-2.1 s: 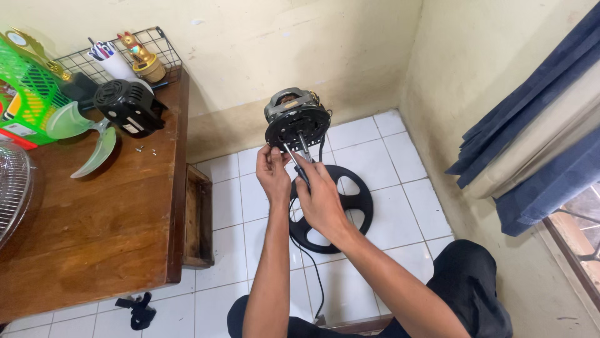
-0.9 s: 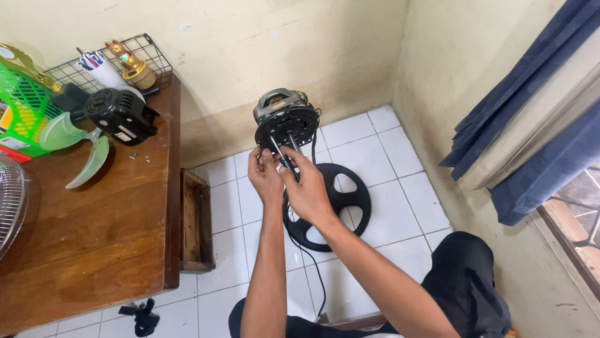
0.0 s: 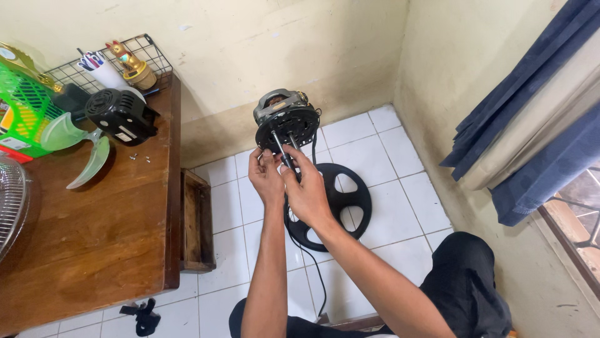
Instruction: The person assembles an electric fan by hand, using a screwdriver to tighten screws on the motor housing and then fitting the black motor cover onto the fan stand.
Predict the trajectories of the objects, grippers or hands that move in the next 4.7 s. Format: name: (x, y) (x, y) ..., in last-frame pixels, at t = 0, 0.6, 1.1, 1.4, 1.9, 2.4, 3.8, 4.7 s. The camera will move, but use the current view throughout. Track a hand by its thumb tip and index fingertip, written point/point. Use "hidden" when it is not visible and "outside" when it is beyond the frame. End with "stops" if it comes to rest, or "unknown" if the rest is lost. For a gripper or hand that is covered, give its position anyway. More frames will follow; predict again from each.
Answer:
black-handled screwdriver: (286, 157) (286, 157) (282, 161) (281, 160) (281, 160) (283, 159) (301, 166) (308, 165)
right hand: (286, 169)/(286, 148) (291, 161)/(285, 156) (285, 158)/(280, 169) (286, 158)/(280, 168) (287, 158)/(276, 162) (288, 157)/(277, 161) (299, 173)/(301, 159) (304, 169)/(304, 156)

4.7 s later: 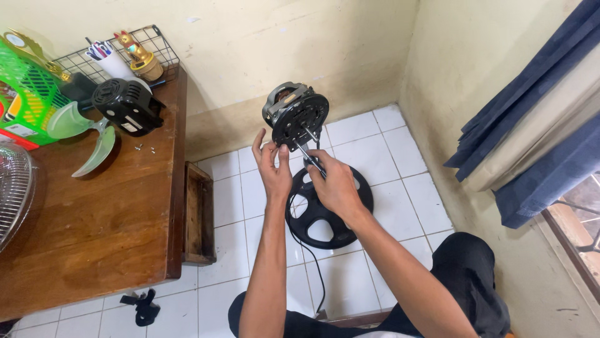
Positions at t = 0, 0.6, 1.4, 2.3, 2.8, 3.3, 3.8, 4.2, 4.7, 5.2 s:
left hand: (284, 146)/(284, 146) (274, 139)/(262, 118) (271, 128)/(269, 120) (279, 150)/(273, 149) (281, 150)/(276, 149) (283, 151)/(277, 149) (249, 106)/(246, 94) (268, 112)/(273, 106) (270, 115)/(271, 110) (268, 116)/(269, 112)
right hand: (309, 166)/(310, 152) (313, 166)/(314, 150) (311, 168)/(311, 159) (303, 175)/(301, 154) (304, 175)/(303, 155) (306, 164)/(301, 152) (309, 168)/(306, 152) (313, 164)/(315, 165) (327, 172)/(308, 149) (314, 157)/(307, 147)

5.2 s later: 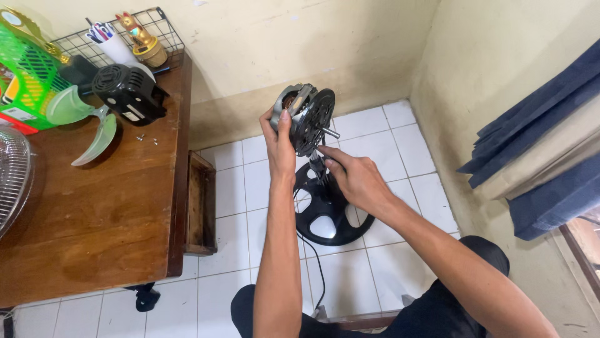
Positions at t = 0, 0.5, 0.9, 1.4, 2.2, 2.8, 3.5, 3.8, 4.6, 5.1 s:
black-handled screwdriver: (331, 161) (333, 160) (333, 160) (340, 160) (337, 153) (336, 151) (336, 151) (335, 153) (338, 151) (349, 171)
right hand: (329, 161)/(322, 149) (331, 168)/(322, 147) (330, 162)/(321, 148) (333, 163)/(324, 152) (337, 162)/(332, 145) (336, 160)/(340, 147) (335, 147)/(333, 152) (334, 160)/(346, 156) (329, 153)/(343, 158) (343, 178)/(347, 175)

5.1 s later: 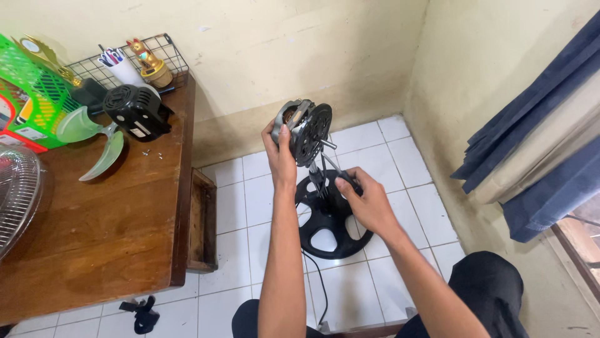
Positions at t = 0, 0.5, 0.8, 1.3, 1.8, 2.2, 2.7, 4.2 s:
black-handled screwdriver: (343, 175) (341, 132) (316, 118) (314, 124) (331, 149) (291, 199) (194, 168) (191, 166)
left hand: (281, 128)/(278, 119) (301, 139)/(270, 122) (288, 138)/(271, 117) (283, 135)/(272, 115) (256, 161)/(242, 141) (177, 193)/(179, 199) (177, 195)/(176, 196) (149, 150)/(146, 148)
right hand: (338, 180)/(341, 179) (331, 136)/(328, 122) (307, 124)/(302, 106) (306, 128)/(305, 113) (324, 147)/(317, 130) (271, 200)/(268, 198) (182, 174)/(182, 171) (182, 167)/(179, 163)

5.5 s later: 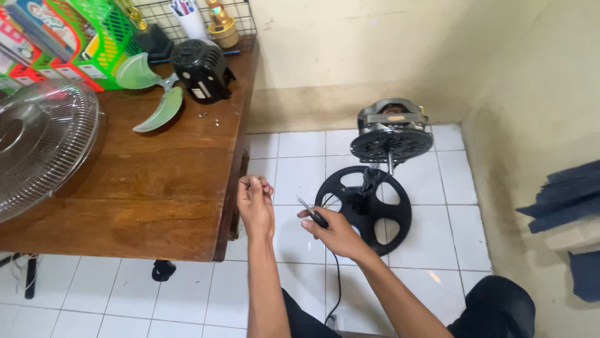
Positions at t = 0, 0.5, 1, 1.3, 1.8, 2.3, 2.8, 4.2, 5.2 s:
black-handled screwdriver: (314, 215) (394, 261) (435, 276) (433, 274) (430, 272) (414, 244) (410, 187) (423, 172) (431, 170)
small metal screw: (262, 181) (374, 226) (423, 256) (423, 251) (417, 251) (409, 216) (405, 160) hidden hidden
left hand: (255, 178)/(258, 181) (355, 219)/(356, 217) (396, 238)/(401, 241) (395, 239)/(399, 239) (391, 237)/(394, 237) (390, 210)/(395, 204) (391, 160)/(399, 163) (404, 163)/(394, 168) (419, 132)/(389, 100)
right hand: (302, 223)/(300, 219) (395, 273)/(384, 252) (435, 288)/(422, 266) (435, 283)/(419, 266) (429, 282)/(417, 260) (411, 254)/(413, 232) (407, 195)/(406, 179) (428, 175)/(425, 176) (431, 176)/(436, 178)

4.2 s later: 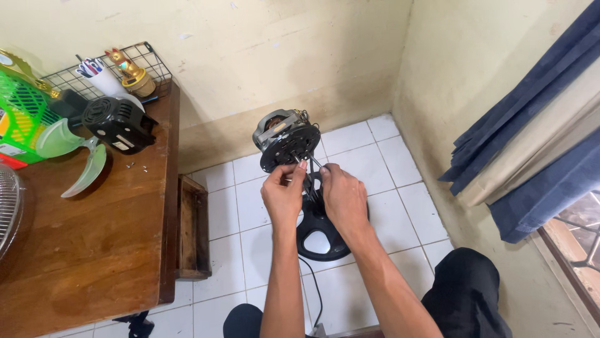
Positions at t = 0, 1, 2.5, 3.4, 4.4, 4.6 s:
left hand: (303, 164)/(300, 170) (300, 135)/(272, 114) (298, 136)/(268, 115) (297, 136)/(268, 116) stops
right hand: (325, 169)/(327, 170) (326, 169)/(333, 170) (322, 165)/(337, 171) (326, 169)/(331, 161) (324, 165)/(335, 170) (322, 168)/(332, 158)

